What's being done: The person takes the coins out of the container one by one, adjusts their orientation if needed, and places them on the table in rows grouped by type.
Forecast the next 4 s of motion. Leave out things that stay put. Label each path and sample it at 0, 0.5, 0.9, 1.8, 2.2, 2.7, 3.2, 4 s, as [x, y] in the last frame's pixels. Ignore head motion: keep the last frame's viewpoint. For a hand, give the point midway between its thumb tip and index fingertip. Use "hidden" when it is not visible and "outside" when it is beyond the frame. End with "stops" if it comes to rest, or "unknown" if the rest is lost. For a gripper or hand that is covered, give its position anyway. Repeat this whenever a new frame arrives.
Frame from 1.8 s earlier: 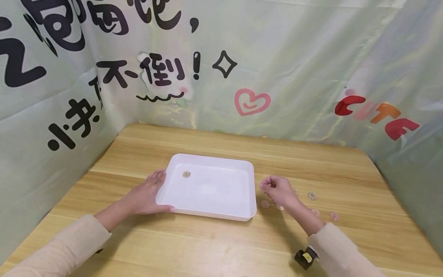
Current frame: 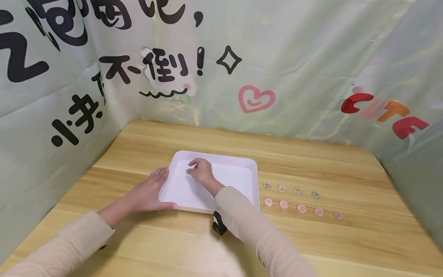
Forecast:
silver coin: [189, 172] [189, 171] [192, 172] [200, 173] [209, 172] [226, 177] [243, 177] hidden
right hand: [190, 170] [192, 171] [194, 173] [205, 173] [215, 173] [232, 176] [251, 177] unknown

